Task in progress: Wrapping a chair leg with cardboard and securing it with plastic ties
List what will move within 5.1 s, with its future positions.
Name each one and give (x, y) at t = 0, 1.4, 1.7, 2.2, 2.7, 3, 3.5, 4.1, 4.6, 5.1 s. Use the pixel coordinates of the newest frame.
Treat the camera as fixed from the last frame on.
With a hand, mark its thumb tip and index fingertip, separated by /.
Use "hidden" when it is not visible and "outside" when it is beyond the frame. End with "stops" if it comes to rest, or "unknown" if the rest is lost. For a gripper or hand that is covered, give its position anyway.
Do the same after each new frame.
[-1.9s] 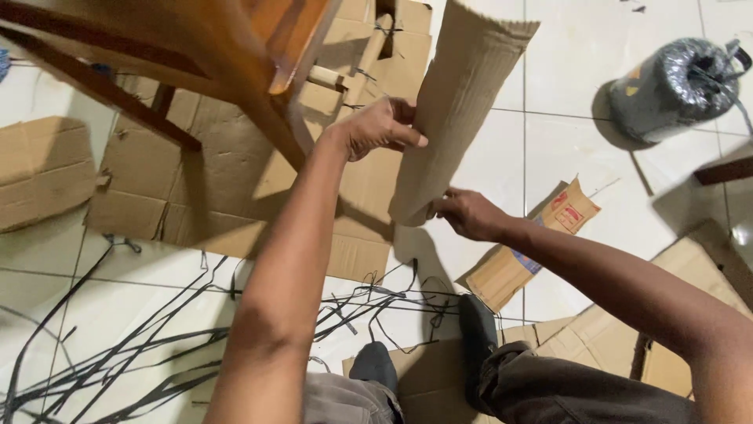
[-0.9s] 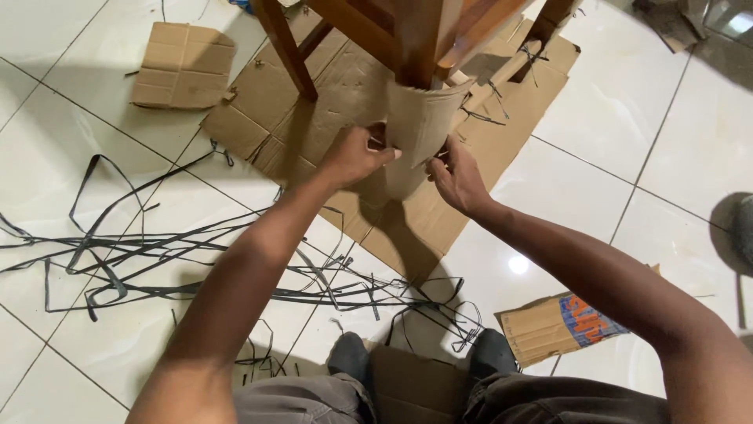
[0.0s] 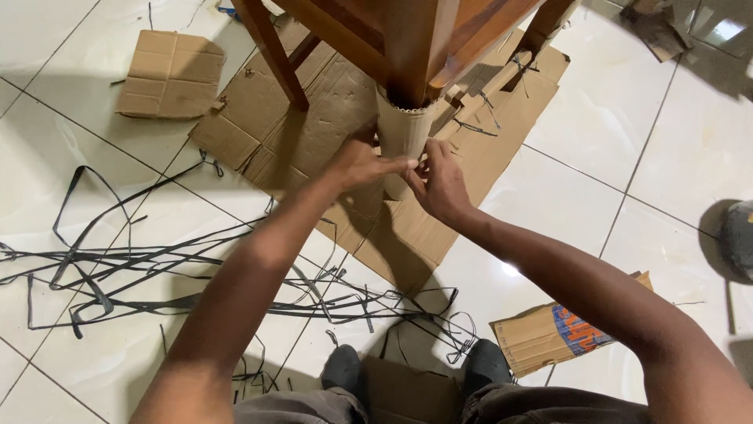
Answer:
long brown cardboard strip: (404, 141) (416, 133) (413, 137) (421, 140) (417, 149) stops
short black plastic tie: hidden hidden hidden hidden hidden hidden hidden (241, 348) (213, 337) (242, 306)
left hand: (412, 162)/(392, 125) (401, 150)/(383, 132) (394, 161)/(377, 139) (398, 164)/(385, 142) (406, 168)/(367, 184) (396, 187)/(382, 165) (330, 216)/(329, 206) (244, 303)/(247, 301) (257, 365)/(261, 352) (245, 312)/(246, 304)
right hand: (404, 166)/(421, 149) (404, 167)/(418, 164) (405, 168)/(422, 170) (407, 185)/(429, 166) (403, 196)/(420, 193) (403, 202)/(424, 184) (421, 274)/(425, 265) (354, 296)/(359, 290) (313, 314)/(319, 309) (300, 286)/(302, 285)

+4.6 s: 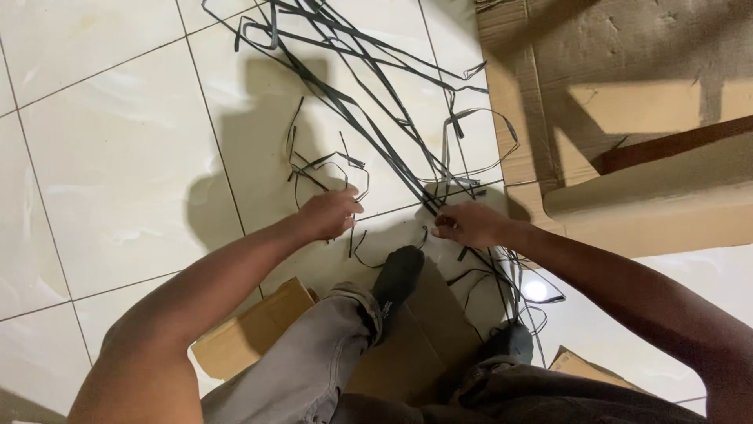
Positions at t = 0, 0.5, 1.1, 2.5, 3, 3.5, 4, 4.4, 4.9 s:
long brown cardboard strip: (659, 188) (659, 188) (659, 188) (715, 138) (716, 140) (718, 135) (731, 145) (719, 148) (718, 148)
short black plastic tie: (339, 171) (396, 173) (522, 185) hidden hidden outside outside outside outside
left hand: (352, 221)/(360, 214) (393, 180)/(396, 174) (500, 182)/(510, 180) (743, 174)/(743, 91) (752, 187)/(725, 130) (726, 186)/outside outside (739, 87)/outside (722, 79)/outside
right hand: (437, 230)/(440, 228) (453, 200)/(451, 199) (538, 191)/(536, 194) (740, 180)/outside outside outside (752, 146)/outside (747, 134)/outside (749, 143)/outside

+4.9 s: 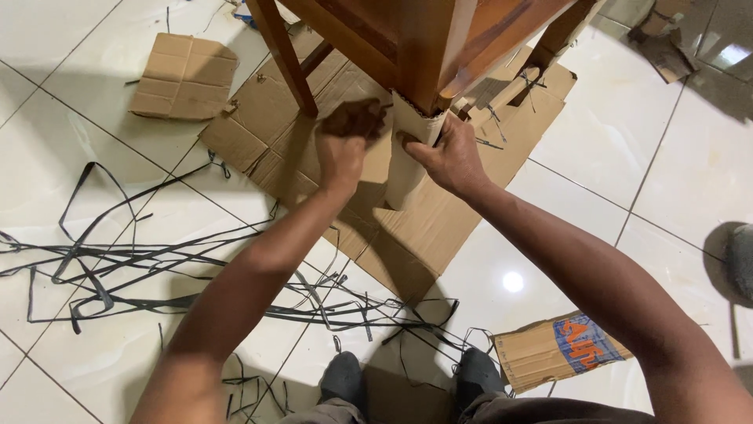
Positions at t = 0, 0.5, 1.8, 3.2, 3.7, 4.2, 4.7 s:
long brown cardboard strip: (408, 153) (408, 155) (425, 143) stops
short black plastic tie: (384, 110) (374, 143) (395, 149) (418, 186) (414, 154) (422, 146) (429, 146)
left hand: (370, 125)/(378, 104) (396, 135)/(392, 136) (416, 139)/(409, 144) (426, 171)/(424, 167) (417, 178)/(416, 173) (415, 155)/(413, 152) (408, 148)/(407, 153)
right hand: (408, 146)/(406, 125) (403, 146)/(415, 124) (433, 140)/(453, 145) (425, 201)/(419, 197) (411, 156)/(412, 162) (430, 149)/(433, 160) (442, 146)/(445, 159)

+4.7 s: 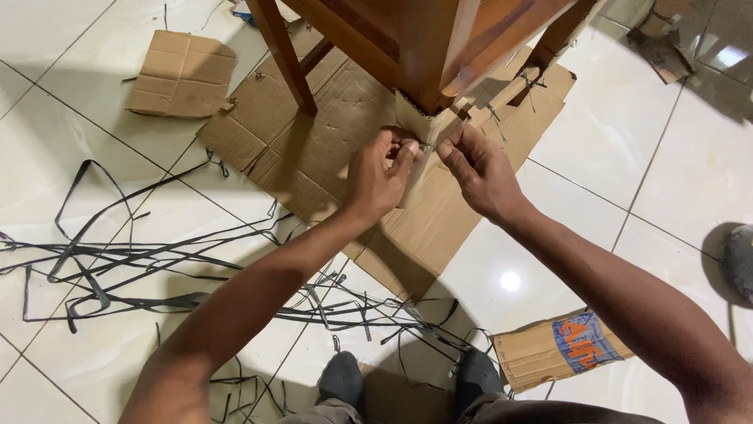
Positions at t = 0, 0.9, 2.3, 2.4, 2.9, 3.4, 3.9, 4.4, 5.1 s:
left hand: (405, 148)/(404, 153) (422, 153)/(420, 150) (403, 154)/(408, 149) (415, 160)/(418, 149) (418, 146)/(419, 150) (409, 141)/(406, 135) (405, 141)/(401, 132) (409, 156)/(409, 155) (410, 156)/(409, 158)
right hand: (439, 146)/(441, 159) (437, 156)/(433, 154) (436, 154)/(436, 155) (436, 153)/(438, 153) (442, 151)/(446, 148) (462, 134)/(465, 134) (458, 154)/(456, 152) (461, 141)/(459, 138) (428, 156)/(417, 148)

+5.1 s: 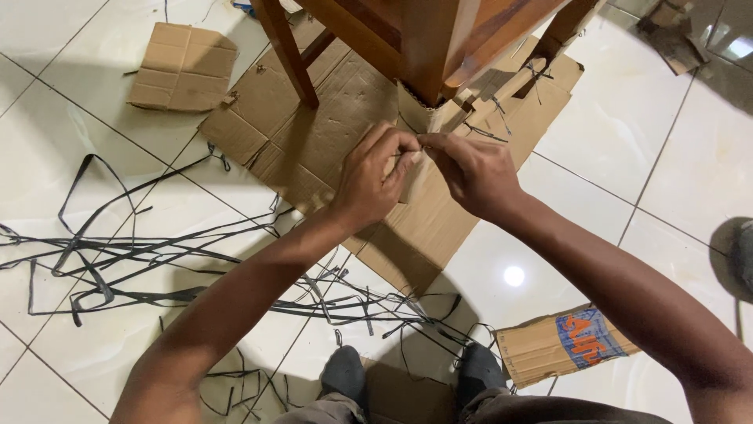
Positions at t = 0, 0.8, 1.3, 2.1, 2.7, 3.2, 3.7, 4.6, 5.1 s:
short black plastic tie: (420, 138) (430, 140) (429, 141) (428, 142) (429, 142) (429, 144) (433, 144) (432, 148) (427, 151)
left hand: (414, 151)/(414, 152) (417, 139)/(424, 139) (415, 143)/(421, 142) (415, 145)/(421, 141) (419, 148)/(426, 142) (415, 145)/(418, 142) (417, 136)/(408, 133) stops
right hand: (434, 150)/(422, 142) (434, 144)/(433, 140) (439, 142)/(442, 142) (439, 145)/(434, 145) (433, 150)/(434, 146) (438, 153)/(441, 151) (441, 165)/(445, 170) (432, 185)/(441, 204) (420, 207)/(429, 223)

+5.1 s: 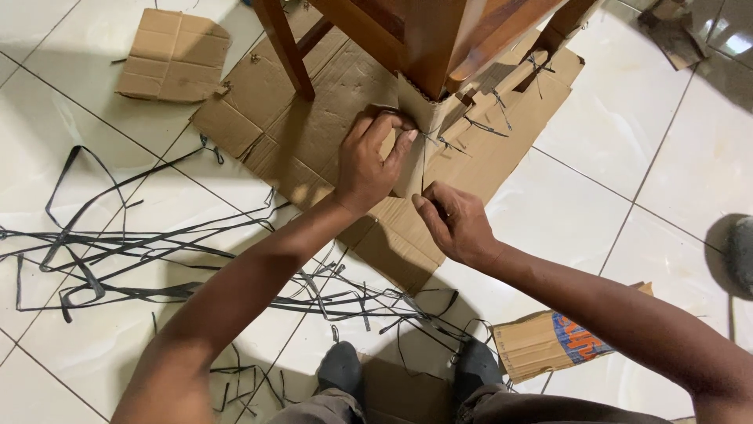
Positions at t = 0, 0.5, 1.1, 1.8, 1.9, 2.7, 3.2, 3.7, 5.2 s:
short black plastic tie: hidden hidden (329, 265) (325, 247) (325, 251) (332, 268) (348, 241) (220, 289) (299, 237)
left hand: (412, 131)/(405, 129) (354, 192)/(359, 187) (302, 276)/(312, 277) (308, 233)/(305, 230) (306, 232)/(306, 224) (315, 293)/(311, 293) (326, 245)/(326, 244) (216, 285)/(213, 293) (301, 243)/(302, 233)
right hand: (417, 199)/(426, 215) (403, 245)/(413, 246) (420, 280)/(422, 281) (426, 283)/(429, 283) (426, 283)/(429, 283) (426, 283)/(432, 284) (426, 282)/(432, 282) (377, 291)/(386, 289) (311, 252)/(312, 257)

